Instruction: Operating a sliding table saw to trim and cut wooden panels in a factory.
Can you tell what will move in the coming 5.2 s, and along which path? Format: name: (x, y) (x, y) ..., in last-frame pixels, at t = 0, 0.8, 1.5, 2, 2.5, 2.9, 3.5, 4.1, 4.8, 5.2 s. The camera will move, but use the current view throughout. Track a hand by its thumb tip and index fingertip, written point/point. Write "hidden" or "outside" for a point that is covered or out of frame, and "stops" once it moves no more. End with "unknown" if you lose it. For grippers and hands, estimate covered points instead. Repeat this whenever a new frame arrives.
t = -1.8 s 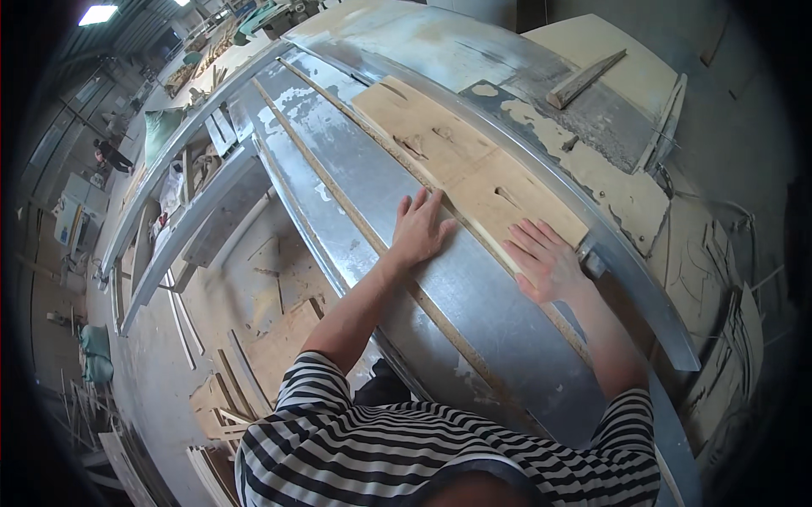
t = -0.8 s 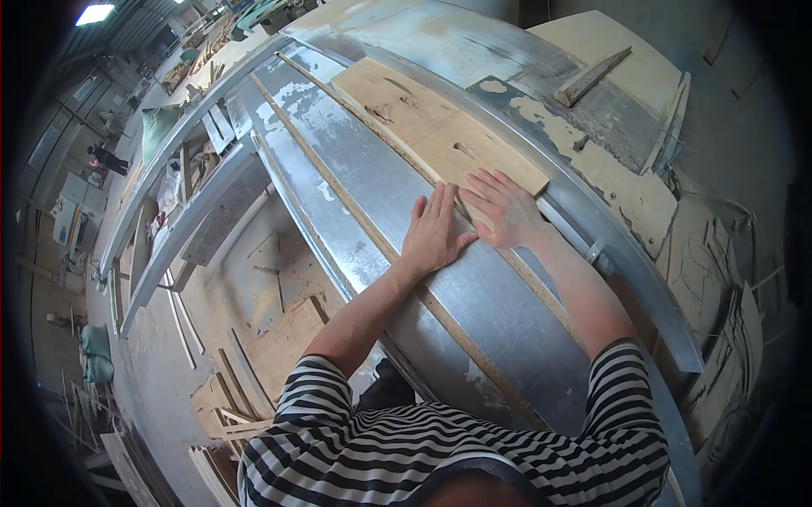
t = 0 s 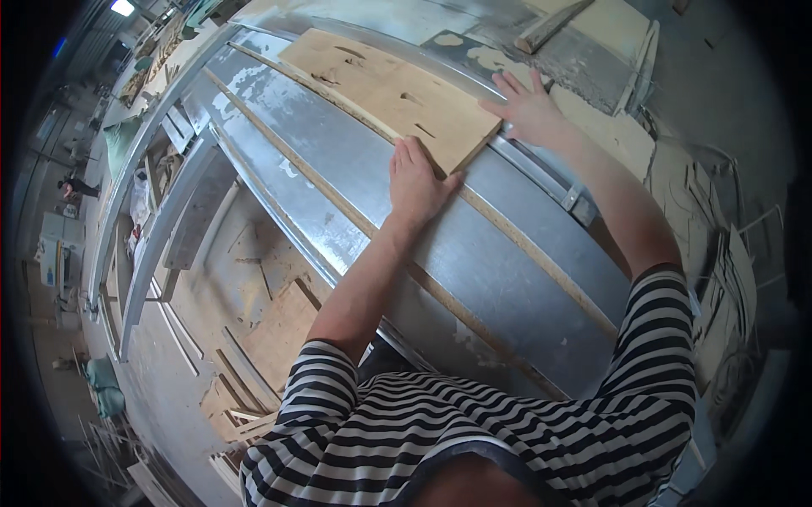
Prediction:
knotty wooden plank: (387, 94) (372, 79) (345, 66) (332, 60) (323, 54) (316, 54) (302, 51) (287, 52) (219, 87) (219, 88)
narrow wooden strip: hidden hidden hidden hidden (363, 49) (355, 47) (343, 41) (301, 31) (291, 28) (281, 45)
metal sliding saw table with outrigger frame: (345, 190) (342, 178) (327, 159) (314, 149) (299, 139) (295, 133) (288, 126) (274, 115) stops
left hand: (456, 177)/(418, 141) (456, 154)/(430, 119) (420, 126)/(393, 95) (397, 108)/(372, 84) (383, 98)/(359, 77) (372, 92)/(350, 72) (358, 81)/(335, 66) (351, 88)/(335, 67) (227, 123)/(218, 115) (237, 114)/(219, 105)
right hand: (513, 136)/(488, 101) (494, 123)/(468, 92) (455, 99)/(429, 72) (429, 86)/(407, 62) (416, 78)/(392, 57) (405, 72)/(381, 52) (388, 60)/(364, 44) (346, 47)/(332, 35) (315, 41)/(321, 26) (288, 69)/(295, 50)

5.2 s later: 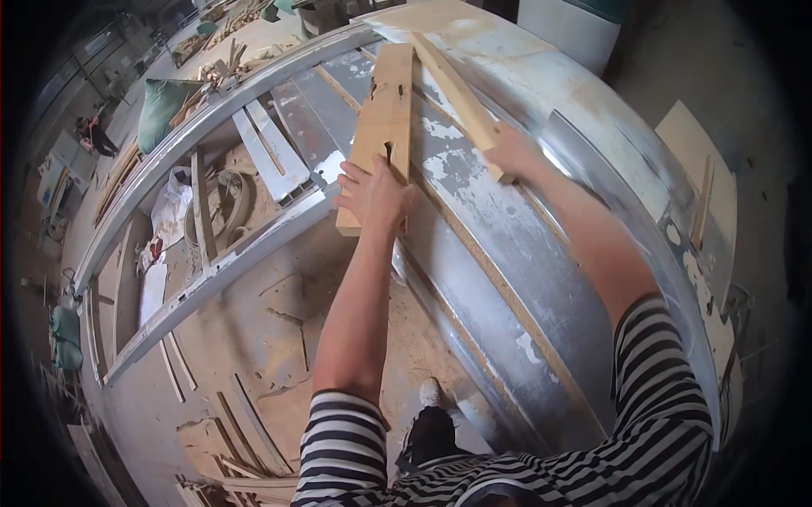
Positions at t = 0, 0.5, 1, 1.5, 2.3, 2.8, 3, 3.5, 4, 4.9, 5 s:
knotty wooden plank: (383, 129) (388, 238) (452, 424) (519, 413) (555, 444) (529, 339) (516, 339) (553, 437) outside (571, 504) (568, 506)
narrow wooden strip: (459, 101) (504, 226) (556, 333) (564, 350) (342, 407) (389, 488) (390, 494) (275, 494) stops
left hand: (405, 188)/(372, 156) (355, 292)/(385, 281) (420, 472)/(434, 442) (528, 452)/(492, 435) outside/(401, 494) outside outside outside (351, 500)/(351, 492) outside outside
right hand: (491, 156)/(499, 130) (561, 373)/(568, 333) (605, 476)/(616, 454) (598, 469)/(613, 456) (514, 495)/(541, 462) (548, 388)/(573, 344) (546, 397)/(571, 348) (591, 458)/(560, 443) outside (601, 504)/(563, 503) (598, 504)/(562, 502)

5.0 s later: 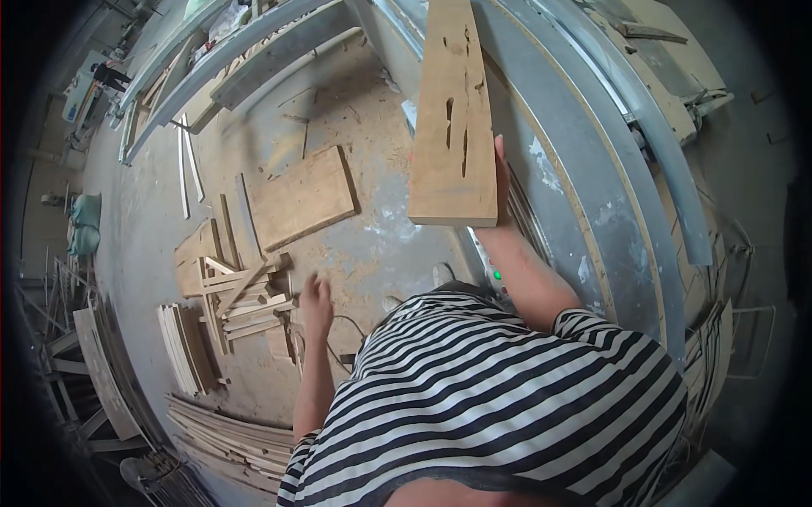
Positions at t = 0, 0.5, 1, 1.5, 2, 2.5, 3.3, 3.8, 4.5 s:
knotty wooden plank: (454, 108) (408, 93) (329, 152) (287, 229) (269, 230) (235, 205) (113, 36) hidden hidden
left hand: (325, 282)/(318, 275) (404, 210)/(363, 169) (270, 267)/(277, 249) (287, 352)/(294, 350) (305, 339)/(319, 336) (295, 313)/(310, 309) (169, 53)/(171, 58) (271, 205)/(272, 207) (283, 295)/(289, 296)
right hand: (502, 139)/(455, 121) (445, 121)/(397, 132) (367, 87)/(352, 101) (278, 246)/(288, 246) (254, 233)/(267, 237) (216, 180)/(225, 193) (172, 2)/outside (281, 89)/(282, 90) (272, 153)/(274, 147)

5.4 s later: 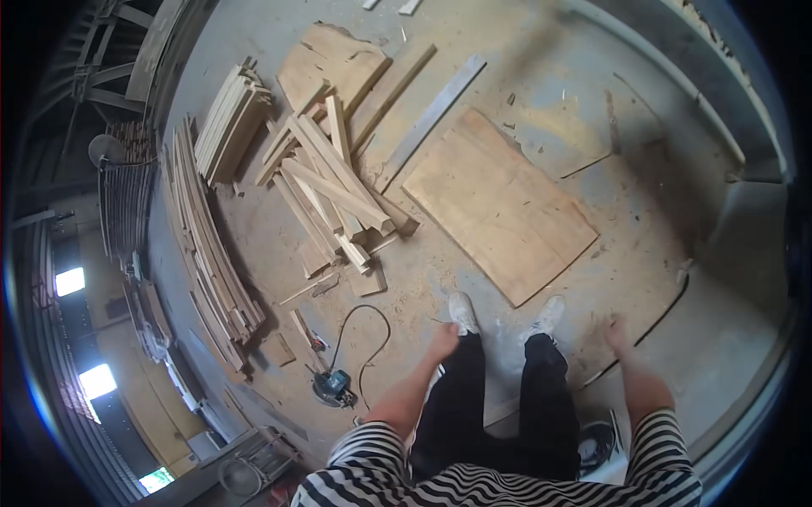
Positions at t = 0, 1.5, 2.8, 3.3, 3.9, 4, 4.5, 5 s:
wide live-edge wooden slab: (500, 207) (515, 291) (529, 339) (555, 335) (551, 332) (553, 330) (565, 316) (572, 251)
left hand: (455, 323)/(455, 325) (389, 334)/(407, 339) (434, 363)/(435, 371) (470, 360)/(456, 361) (504, 365)/(484, 346) (499, 358)/(481, 338) (492, 297)/(498, 295) (599, 294)/(584, 249)
right hand: (604, 318)/(611, 310) (630, 263)/(626, 243) (626, 370)/(616, 367) (556, 430)/(570, 395) (525, 427)/(536, 389) (521, 420)/(536, 382) (537, 384)/(560, 341) (629, 330)/(680, 276)

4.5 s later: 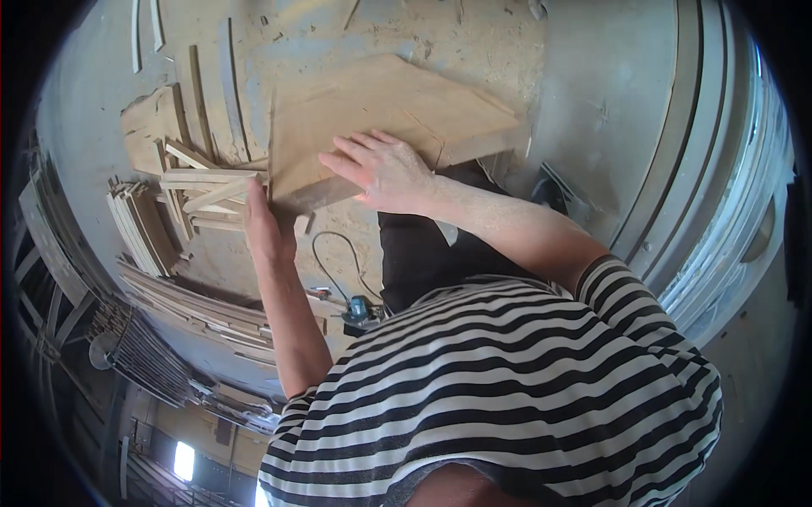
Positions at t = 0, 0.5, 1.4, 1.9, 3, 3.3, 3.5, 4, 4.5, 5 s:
wide live-edge wooden slab: (387, 127) (311, 85) (350, 85) (438, 371) (609, 359) (593, 371) (591, 364) (602, 336) (603, 309) (600, 322)
metal sliding saw table with outrigger frame: hidden hidden hidden (674, 257) (674, 257) (674, 257) (674, 257) (617, 266) (603, 316) (610, 280)
left hand: (256, 181)/(277, 170) (290, 117)/(263, 104) (251, 150)/(222, 130) unknown
right hand: (361, 199)/(326, 161) (337, 112)/(319, 43) (362, 101)/(378, 62) (445, 393)/(514, 385) (672, 371)/(667, 360) (638, 395)/(649, 389) (569, 417)/(567, 426) (504, 397)/(501, 402) (500, 415)/(491, 404) (494, 393)/(493, 396)

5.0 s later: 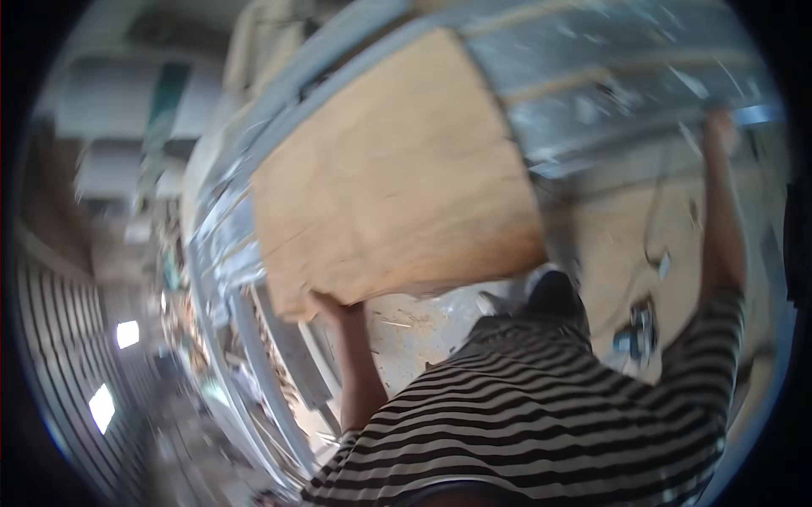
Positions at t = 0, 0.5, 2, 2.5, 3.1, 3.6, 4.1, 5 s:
wide live-edge wooden slab: (393, 184) (408, 171) (388, 184) (325, 217) (254, 236) (263, 231) (227, 247) (214, 256)
metal sliding saw table with outrigger frame: (431, 114) (404, 117) (360, 151) (360, 151) (266, 204) (269, 202) (280, 207) (264, 218)
left hand: (311, 285)/(329, 263) (340, 275)/(360, 267) (299, 274)/(306, 267) (272, 288)/(281, 287) (258, 336)/(264, 341) (268, 332)/(264, 340) stops
right hand: (711, 117)/(719, 111) (713, 84)/(714, 81) (630, 79)/(647, 95) (479, 117)/(517, 113) (276, 196)/(273, 180) (292, 191)/(293, 178) (247, 220)/(245, 209) (233, 238)/(231, 228)

